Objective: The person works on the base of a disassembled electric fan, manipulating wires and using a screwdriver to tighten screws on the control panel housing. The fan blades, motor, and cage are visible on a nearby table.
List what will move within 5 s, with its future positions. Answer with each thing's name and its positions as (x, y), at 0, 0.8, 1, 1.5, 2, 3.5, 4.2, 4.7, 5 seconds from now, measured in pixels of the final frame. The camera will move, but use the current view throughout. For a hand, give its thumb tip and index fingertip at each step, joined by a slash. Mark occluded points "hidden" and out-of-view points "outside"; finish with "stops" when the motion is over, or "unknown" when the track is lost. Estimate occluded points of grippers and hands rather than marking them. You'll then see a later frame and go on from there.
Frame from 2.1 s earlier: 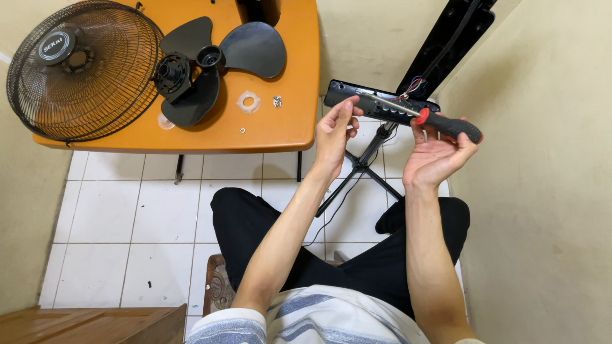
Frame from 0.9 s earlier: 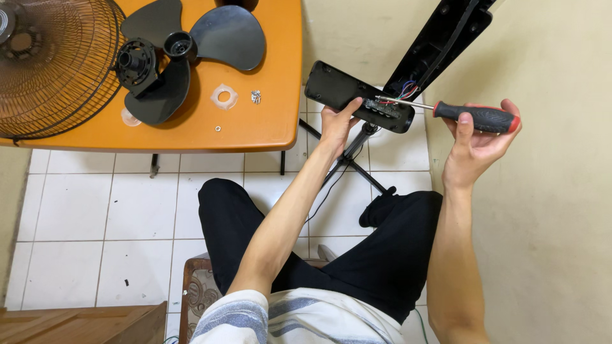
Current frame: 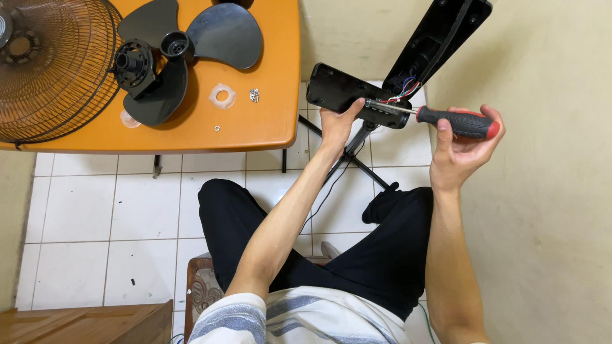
right hand: (443, 120)/(482, 110) (429, 130)/(473, 120) (446, 123)/(479, 113) (453, 124)/(470, 114) (458, 123)/(473, 123) (468, 120)/(472, 120) (454, 136)/(469, 116) (463, 132)/(478, 116) (463, 126)/(466, 139)

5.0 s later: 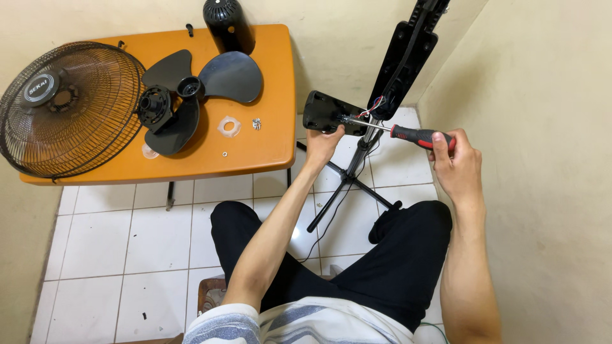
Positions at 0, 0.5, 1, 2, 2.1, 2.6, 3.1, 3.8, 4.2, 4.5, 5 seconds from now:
black and red screwdriver: (401, 132) (400, 134) (400, 135) (391, 111) (380, 94) (372, 120) (363, 110) (386, 120) (394, 132) (385, 134) (357, 117)
black fan control panel cover: (336, 115) (335, 115) (336, 115) (326, 97) (322, 96) (334, 131) (332, 131) (335, 121) (336, 121) (333, 116) (316, 109)
left hand: (342, 126)/(337, 119) (342, 127)/(337, 121) (342, 127)/(338, 121) (332, 108)/(330, 115) (328, 107)/(325, 109) (340, 138)/(337, 142) (334, 141)/(333, 141) (338, 131)/(334, 135) (342, 132)/(337, 129) (337, 131)/(329, 120) (320, 125)/(310, 123)
right hand: (433, 132)/(439, 144) (433, 134)/(438, 138) (432, 140)/(437, 144) (425, 120)/(434, 114) (403, 109)/(434, 85) (388, 128)/(402, 121) (376, 122)/(391, 110) (399, 138)/(409, 123) (405, 154)/(416, 133) (405, 148)/(406, 137) (380, 129)/(379, 112)

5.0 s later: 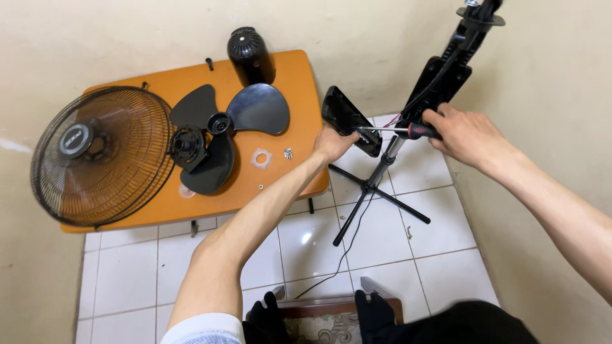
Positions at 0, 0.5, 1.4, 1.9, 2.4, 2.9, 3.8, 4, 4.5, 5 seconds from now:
black and red screwdriver: (405, 130) (405, 136) (403, 134) (390, 131) (390, 130) (392, 129) (390, 130) (391, 128) (392, 130) (392, 133)
black fan control panel cover: (351, 120) (353, 123) (350, 111) (347, 108) (350, 111) stops
left hand: (357, 137)/(344, 135) (359, 137)/(353, 138) (356, 127)/(347, 121) (351, 120)/(347, 117) (354, 124)/(350, 130) (349, 120)/(346, 123) (347, 120)/(346, 122) (348, 120)/(345, 122) (349, 122)/(344, 124) (351, 124)/(347, 128)
right hand: (433, 140)/(430, 123) (424, 147)/(427, 132) (414, 145)/(416, 138) (398, 143)/(401, 135) (401, 141)/(408, 134) (403, 141)/(407, 126) (400, 148)/(405, 128) (401, 141)/(408, 127) (401, 141)/(406, 126) (406, 147)/(406, 131)

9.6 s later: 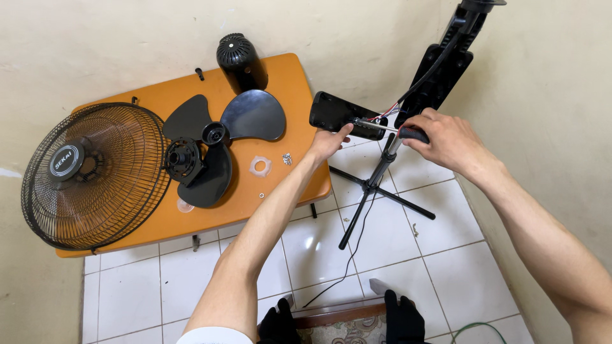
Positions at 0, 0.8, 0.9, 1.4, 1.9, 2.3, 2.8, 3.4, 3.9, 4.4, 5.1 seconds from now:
right hand: (406, 143)/(407, 130) (403, 139)/(407, 131) (404, 141)/(407, 131) (402, 143)/(404, 128) (403, 141)/(405, 131) (402, 142)/(405, 133) (399, 147)/(404, 132) (395, 152)/(400, 139) (395, 152)/(396, 141) (398, 154)/(401, 130) (401, 148)/(403, 132)

